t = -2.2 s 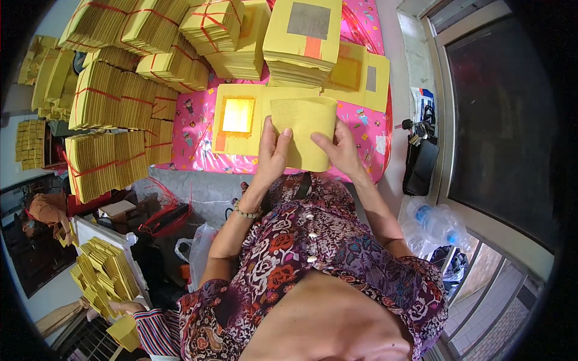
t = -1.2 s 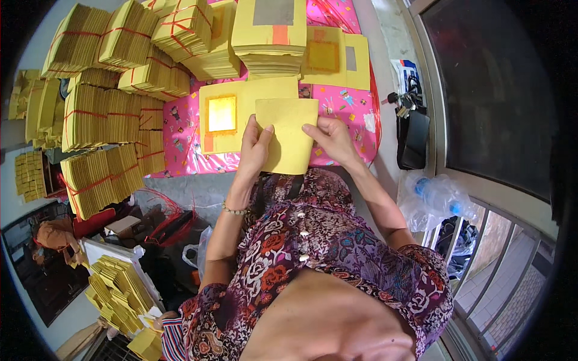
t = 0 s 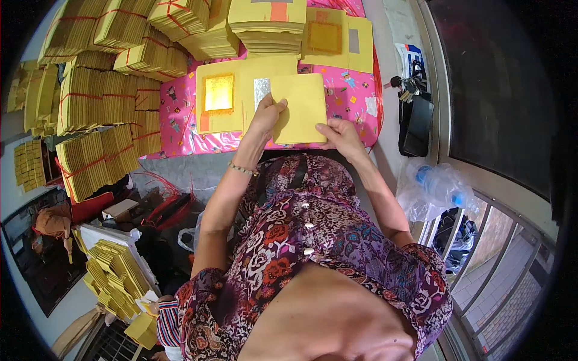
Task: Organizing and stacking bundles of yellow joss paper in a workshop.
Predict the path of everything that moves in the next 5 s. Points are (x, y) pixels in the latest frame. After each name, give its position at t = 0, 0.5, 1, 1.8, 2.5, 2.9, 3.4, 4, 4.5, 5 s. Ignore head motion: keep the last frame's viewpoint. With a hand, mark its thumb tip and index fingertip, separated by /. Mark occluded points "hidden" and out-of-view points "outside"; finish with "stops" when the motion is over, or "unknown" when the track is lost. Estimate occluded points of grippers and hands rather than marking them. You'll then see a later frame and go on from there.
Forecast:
sheaf of yellow joss paper with silver foil: (298, 108) (316, 121) (335, 109) (330, 104) stops
sheaf of yellow joss paper with silver foil: (262, 86) (262, 86) (262, 86) (262, 86) (267, 99) (268, 99) (269, 98) (272, 100) (282, 108) (282, 101)
left hand: (286, 100)/(289, 94) (302, 108)/(301, 100) (276, 129)/(267, 110) (272, 138)/(272, 126) (272, 133)/(269, 128) (272, 133)/(271, 129) (275, 134)/(270, 123) (271, 111)/(268, 93) (278, 105)/(266, 83) (272, 91)/(279, 82)
right hand: (318, 124)/(314, 127) (334, 113)/(329, 113) (351, 107)/(353, 106) (298, 137)/(297, 125) (296, 128)/(300, 126) (296, 128)/(300, 126) (294, 125)/(298, 121) (299, 97)/(299, 73) (294, 106)/(291, 87) (295, 93)/(292, 87)

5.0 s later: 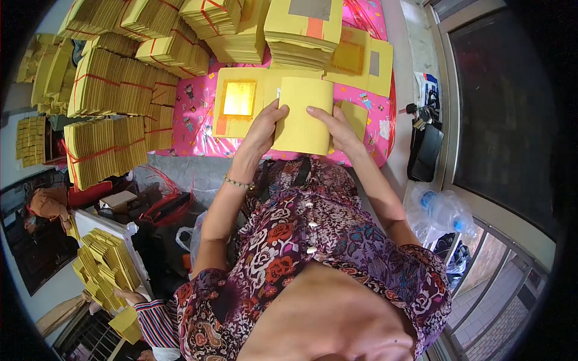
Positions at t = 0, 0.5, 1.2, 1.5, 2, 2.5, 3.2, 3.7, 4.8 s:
sheaf of yellow joss paper with silver foil: (304, 115) (306, 116) (313, 115) (312, 115) (312, 111) (317, 111) (315, 115) (311, 121) (313, 129)
left hand: (287, 105)/(294, 97) (294, 111)/(296, 98) (302, 114)/(296, 94) (303, 111)/(298, 94) (303, 104)/(301, 92) (305, 111)/(296, 88) (301, 115)/(292, 95) (298, 117)/(293, 103) (304, 126)/(296, 110)
right hand: (309, 109)/(306, 103) (309, 115)/(308, 104) (321, 114)/(318, 103) (321, 108)/(315, 103) (321, 100)/(313, 99) (325, 109)/(321, 101) (333, 100)/(329, 94) (333, 108)/(326, 105) (328, 146)/(325, 146)

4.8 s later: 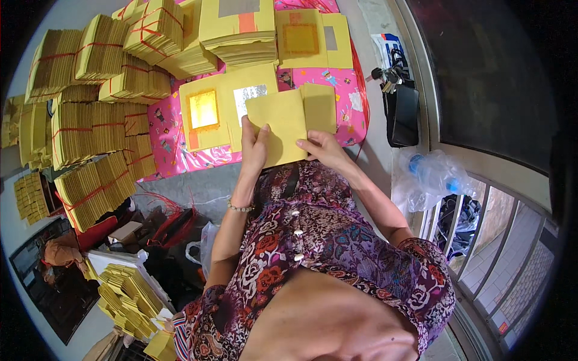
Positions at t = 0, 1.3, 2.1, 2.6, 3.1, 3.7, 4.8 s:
sheaf of yellow joss paper with silver foil: (277, 127) (323, 105) (317, 106) (308, 106) stops
sheaf of yellow joss paper with silver foil: (251, 97) (251, 97) (251, 97) (251, 97) (258, 102) (256, 101) (270, 109)
left hand: (268, 126)/(258, 112) (263, 128)/(259, 118) (261, 142)/(258, 128) (263, 144)/(261, 131) (266, 140)/(261, 135) (260, 135)/(261, 124) (266, 109)/(264, 91)
right hand: (299, 140)/(296, 140) (335, 109)/(336, 108) (328, 106)/(335, 94) (291, 137)/(290, 127) (288, 130)/(292, 129) (287, 126)/(288, 121) (283, 105)/(281, 92)

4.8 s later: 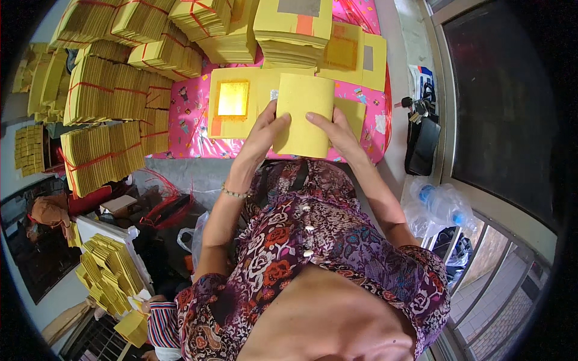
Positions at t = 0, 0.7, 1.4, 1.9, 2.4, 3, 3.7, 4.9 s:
sheaf of yellow joss paper with silver foil: (303, 116) (305, 117) (304, 118) (302, 114) (304, 119) (306, 126) (304, 132) (350, 117)
left hand: (292, 116)/(291, 98) (293, 117)/(293, 101) (294, 113)/(290, 96) (294, 105)/(293, 96) (295, 117)/(285, 96) (294, 123)/(285, 101) (290, 127)/(285, 108) (285, 119)/(283, 106)
right hand: (308, 116)/(307, 103) (307, 121)/(313, 98) (311, 109)/(309, 101) (309, 100)/(304, 97) (320, 104)/(314, 97) (332, 99)/(324, 99) (318, 134)/(314, 132) (360, 128)/(359, 127)

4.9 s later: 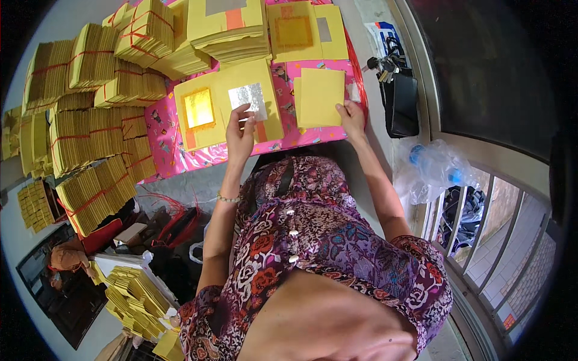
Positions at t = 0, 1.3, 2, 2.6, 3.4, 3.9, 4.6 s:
sheaf of yellow joss paper with silver foil: (322, 97) (288, 105) stops
sheaf of yellow joss paper with silver foil: (248, 102) (248, 102) (242, 107) (243, 107) (235, 108) (226, 119) (244, 112)
left hand: (252, 118)/(248, 106) (259, 144)/(259, 129) (261, 142)/(258, 136) (261, 140)/(259, 136) (252, 134)/(255, 120) (245, 121)/(238, 104) (252, 118)/(238, 99)
right hand: (335, 105)/(334, 104) (284, 140)/(276, 127) (281, 132)/(284, 129) (281, 130)/(284, 128) (273, 124)/(275, 111) (271, 121)/(261, 85) (267, 124)/(267, 94)

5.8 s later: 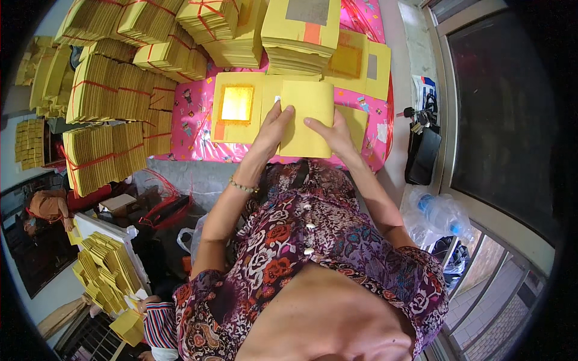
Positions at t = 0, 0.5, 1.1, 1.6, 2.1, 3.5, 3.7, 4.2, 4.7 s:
sheaf of yellow joss paper with silver foil: (306, 119) (309, 123) (307, 125) (301, 126) (302, 133) (339, 130) stops
left hand: (293, 106)/(295, 98) (297, 121)/(291, 101) (295, 116)/(291, 101) (290, 115)/(287, 102) (292, 123)/(291, 107) (333, 120)/(324, 117) (333, 121)/(325, 118) (336, 128)/(324, 116) (283, 146)/(285, 130)
right hand: (306, 119)/(310, 104) (317, 121)/(320, 101) (317, 115)/(313, 104) (323, 102)/(315, 99) (328, 120)/(322, 119) (347, 147)/(350, 151) (347, 146)/(352, 151) (341, 147)/(355, 126) (340, 138)/(353, 119)

